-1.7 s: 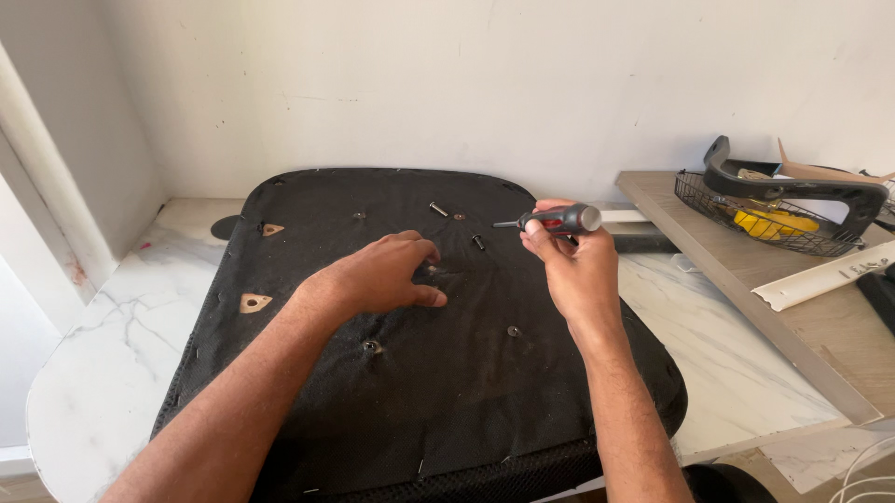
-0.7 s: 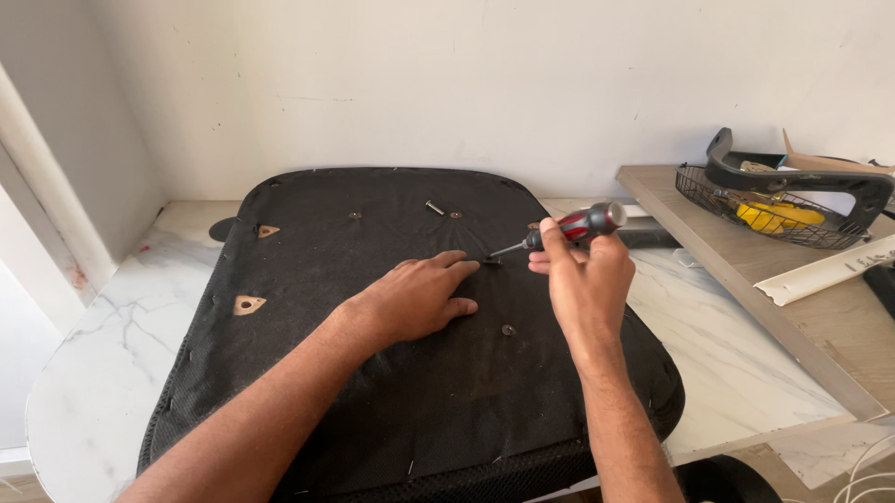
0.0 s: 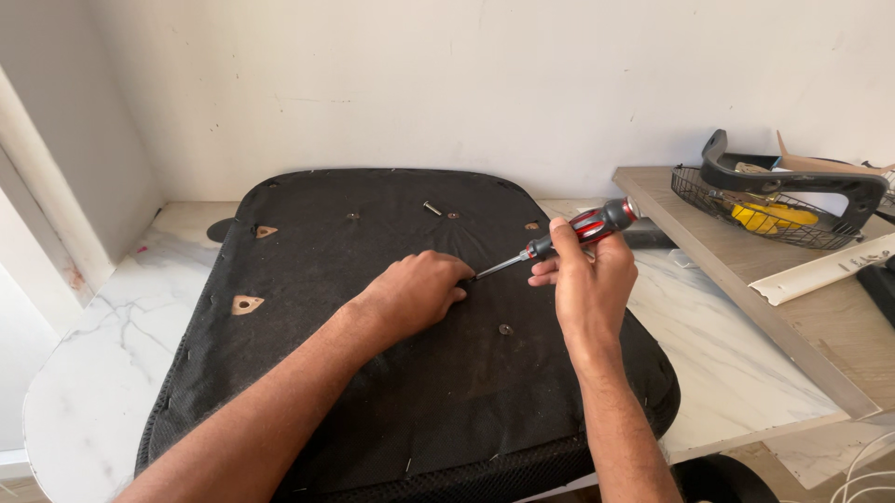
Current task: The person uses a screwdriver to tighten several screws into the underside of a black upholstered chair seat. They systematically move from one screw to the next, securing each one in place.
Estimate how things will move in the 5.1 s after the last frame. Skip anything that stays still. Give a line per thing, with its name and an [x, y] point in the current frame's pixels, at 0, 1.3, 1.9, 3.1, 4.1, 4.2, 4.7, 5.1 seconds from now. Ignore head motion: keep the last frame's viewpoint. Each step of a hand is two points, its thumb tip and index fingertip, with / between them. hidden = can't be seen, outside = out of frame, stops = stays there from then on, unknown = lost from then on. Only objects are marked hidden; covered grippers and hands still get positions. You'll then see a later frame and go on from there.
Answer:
red and black screwdriver: [562, 239] [483, 389] [492, 389] [473, 177] [426, 195] [424, 190] [380, 203] [382, 208]
black upholstered chair seat: [418, 314] [416, 306] [440, 310] [487, 329] stops
small dark screw: [473, 278] hidden hidden hidden hidden hidden [285, 274] [288, 277]
left hand: [461, 294]/[469, 277] [256, 326]/[269, 326] [211, 350]/[244, 347] [372, 250]/[356, 241] [326, 275]/[321, 264] [327, 276]/[320, 266] [323, 282]/[319, 266] [326, 282]/[313, 265]
right hand: [560, 221]/[557, 236] [419, 419]/[466, 386] [427, 420]/[476, 388] [445, 185]/[465, 176] [429, 180]/[423, 196] [418, 182]/[419, 199] [375, 198]/[376, 205] [371, 206]/[379, 205]

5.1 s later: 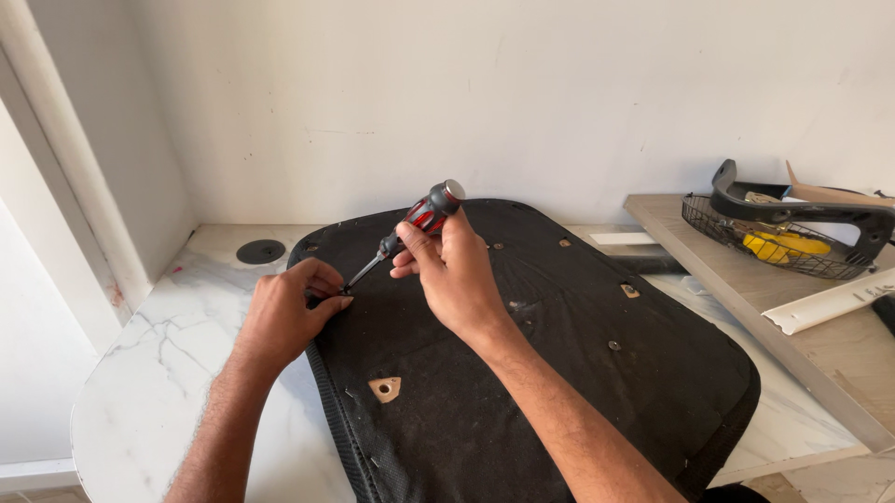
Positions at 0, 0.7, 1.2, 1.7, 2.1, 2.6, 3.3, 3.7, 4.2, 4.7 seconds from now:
red and black screwdriver: [411, 229] [401, 220] [397, 214] [399, 215] [393, 210] [401, 213] [401, 215] [392, 209] [393, 212] [403, 215]
right hand: [403, 226]/[407, 226] [391, 219]/[399, 216] [387, 217]/[400, 204] [384, 213]/[402, 203] [377, 210]/[395, 201] [392, 220]/[401, 192] [388, 216]/[403, 202] [377, 216]/[385, 195] [383, 213]/[397, 195] [387, 215]/[405, 200]

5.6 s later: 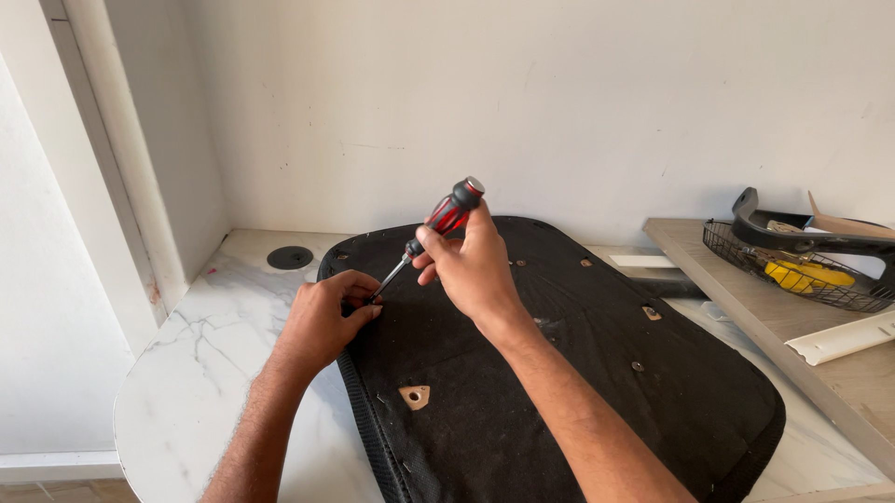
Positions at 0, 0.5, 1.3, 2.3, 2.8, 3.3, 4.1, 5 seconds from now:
right hand: [423, 228]/[437, 218] [421, 231]/[429, 222] [428, 242]/[438, 239] [415, 222]/[433, 215] [422, 215]/[430, 191] [414, 218]/[430, 206] [425, 226]/[443, 213] [433, 227]/[444, 206]

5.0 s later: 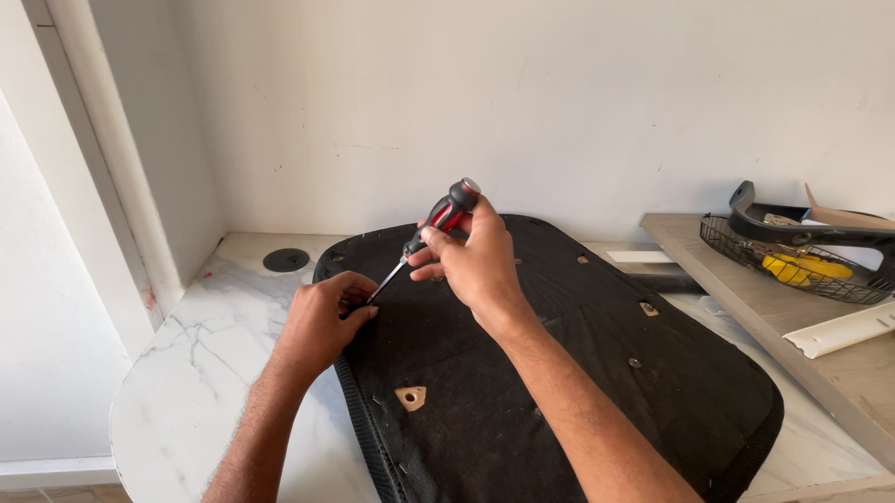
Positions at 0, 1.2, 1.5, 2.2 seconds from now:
red and black screwdriver: [429, 231] [429, 227] [425, 227] [413, 222]
right hand: [427, 226]/[439, 205] [414, 229]/[433, 214] [410, 223]/[431, 210] [408, 223]/[409, 205]

